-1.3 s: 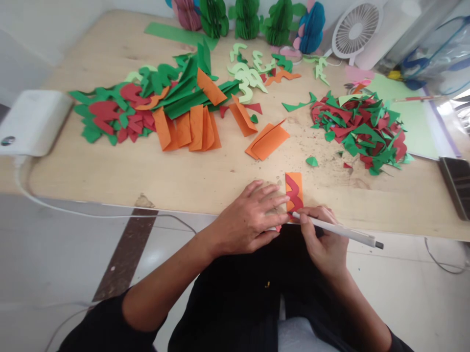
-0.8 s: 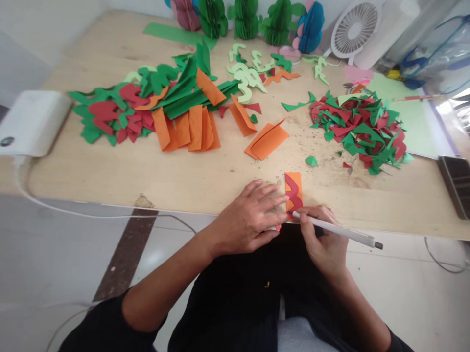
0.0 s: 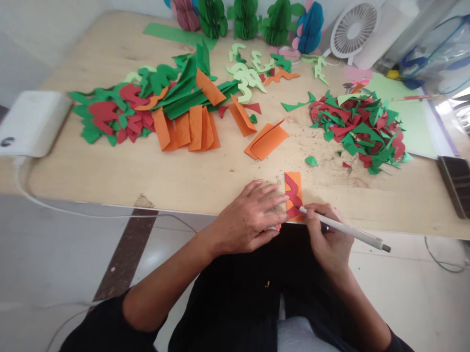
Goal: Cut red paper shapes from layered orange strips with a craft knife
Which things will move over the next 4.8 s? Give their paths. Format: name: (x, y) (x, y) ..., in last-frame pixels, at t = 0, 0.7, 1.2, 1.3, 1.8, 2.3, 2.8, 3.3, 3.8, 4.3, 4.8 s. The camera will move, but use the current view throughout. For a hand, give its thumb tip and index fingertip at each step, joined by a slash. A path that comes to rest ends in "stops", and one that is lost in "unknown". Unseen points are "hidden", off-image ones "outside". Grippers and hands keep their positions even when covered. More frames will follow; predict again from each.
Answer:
white pen: (345, 229) (330, 241) (324, 240) (323, 239) (313, 238) (311, 236) (309, 237) (313, 234) (317, 230) (330, 221) (326, 219)
red wavy paper template: (293, 195) (295, 198) (294, 197) (294, 197) (295, 199) (294, 200) (293, 201) (301, 203) (307, 198) (322, 191) (321, 191)
folded orange paper strip: (294, 195) (294, 195) (294, 195) (294, 195) (294, 195) (294, 195) (291, 198) (294, 203) (296, 205) (291, 199) (293, 199)
left hand: (278, 230)/(286, 221) (282, 217)/(288, 208) (287, 200)/(287, 198) (286, 199)/(286, 198) (288, 199)/(288, 199) (285, 201)/(287, 203) (287, 189)/(287, 186) (293, 193)/(291, 194) (298, 177)/(304, 178) (286, 184)/(286, 180) (286, 185)/(286, 180)
right hand: (309, 211)/(304, 213) (311, 216)/(305, 205) (309, 215)/(304, 204) (309, 215)/(303, 204) (304, 215)/(301, 206) (305, 215)/(303, 203) (303, 216)/(301, 204) (306, 214)/(304, 202) (311, 209)/(309, 201) (326, 203)/(326, 192) (327, 205)/(324, 193)

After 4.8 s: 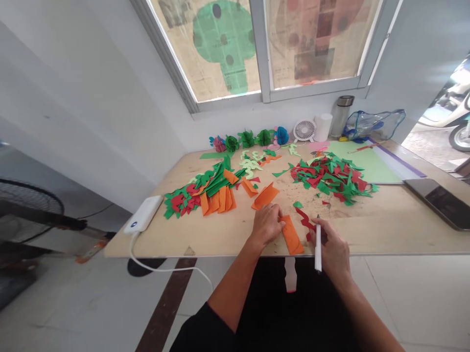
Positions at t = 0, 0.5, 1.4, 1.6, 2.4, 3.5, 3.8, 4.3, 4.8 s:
white pen: (318, 245) (319, 247) (319, 247) (319, 246) (321, 245) (331, 248) (337, 244) (313, 237) (308, 230)
red wavy paper template: (306, 222) (307, 223) (306, 221) (307, 223) (308, 222) (313, 219) (314, 216) (292, 213) (284, 210)
folded orange paper strip: (292, 236) (289, 236) (241, 192) (240, 193) (236, 199) stops
folded orange paper strip: (249, 187) (249, 187) hidden hidden (283, 225) (291, 232) (296, 229) (299, 226) (292, 232)
left hand: (283, 224)/(281, 220) (276, 218)/(278, 220) (249, 187)/(249, 192) (246, 188)/(248, 192) (282, 228)/(282, 237) (274, 234)/(285, 232) (286, 242)/(292, 237) (291, 239)/(296, 242) (284, 237)/(291, 236)
right hand: (313, 232)/(311, 223) (312, 232)/(312, 223) (312, 231)/(311, 223) (312, 231)/(311, 224) (312, 231)/(312, 223) (316, 228)/(318, 220) (317, 223)/(321, 218) (294, 219)/(297, 215) (287, 216)/(290, 210)

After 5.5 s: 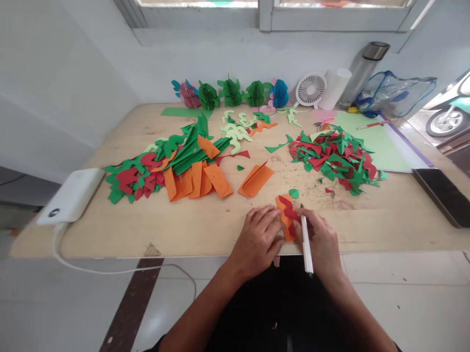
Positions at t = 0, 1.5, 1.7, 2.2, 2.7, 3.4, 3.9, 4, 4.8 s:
white pen: (306, 242) (297, 242) (297, 242) (297, 238) (296, 240) (291, 234) (291, 236) stops
right hand: (296, 221)/(294, 216) (293, 226)/(286, 214) stops

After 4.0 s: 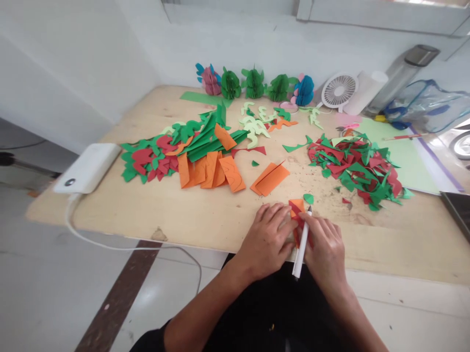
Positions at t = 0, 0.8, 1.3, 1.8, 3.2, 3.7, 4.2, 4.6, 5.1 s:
white pen: (303, 243) (303, 246) (304, 248) (311, 251) (312, 256) stops
right hand: (305, 226)/(298, 217) (306, 229)/(298, 220) (308, 231)/(298, 221) (312, 235)/(302, 223) (311, 237)/(302, 227) stops

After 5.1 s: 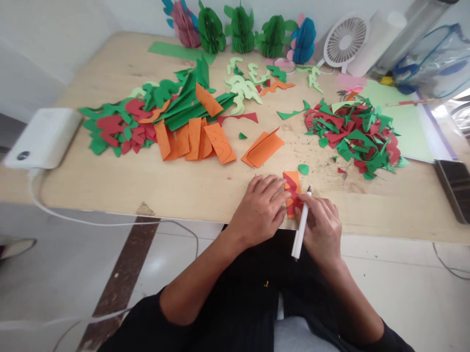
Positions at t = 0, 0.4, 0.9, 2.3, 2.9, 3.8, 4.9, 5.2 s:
white pen: (303, 224) (300, 223) (299, 224) (304, 219) (334, 204) (326, 169) (322, 171) (321, 172)
right hand: (303, 208)/(296, 197) (302, 209)/(295, 198) (303, 209)/(295, 199) (296, 202)/(290, 187) (309, 184)/(301, 176) (293, 169)/(294, 171) (289, 170)/(291, 172) (289, 171)/(290, 173)

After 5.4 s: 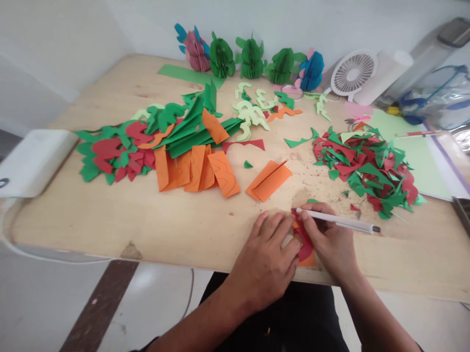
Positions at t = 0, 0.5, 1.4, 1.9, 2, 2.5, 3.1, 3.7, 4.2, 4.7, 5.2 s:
white pen: (338, 220) (340, 226) (348, 246) (351, 254) (351, 253) (356, 250) (339, 273) (356, 247) (353, 246) (354, 251) (356, 256)
right hand: (300, 213)/(299, 212) (303, 216)/(300, 215) (311, 229)/(309, 229) (315, 235)/(313, 236) (315, 234)/(313, 234) (317, 232)/(312, 229) (314, 245)/(304, 236) (321, 232)/(316, 230) (318, 231)/(313, 229) (318, 233)/(314, 232) (320, 236)/(315, 237)

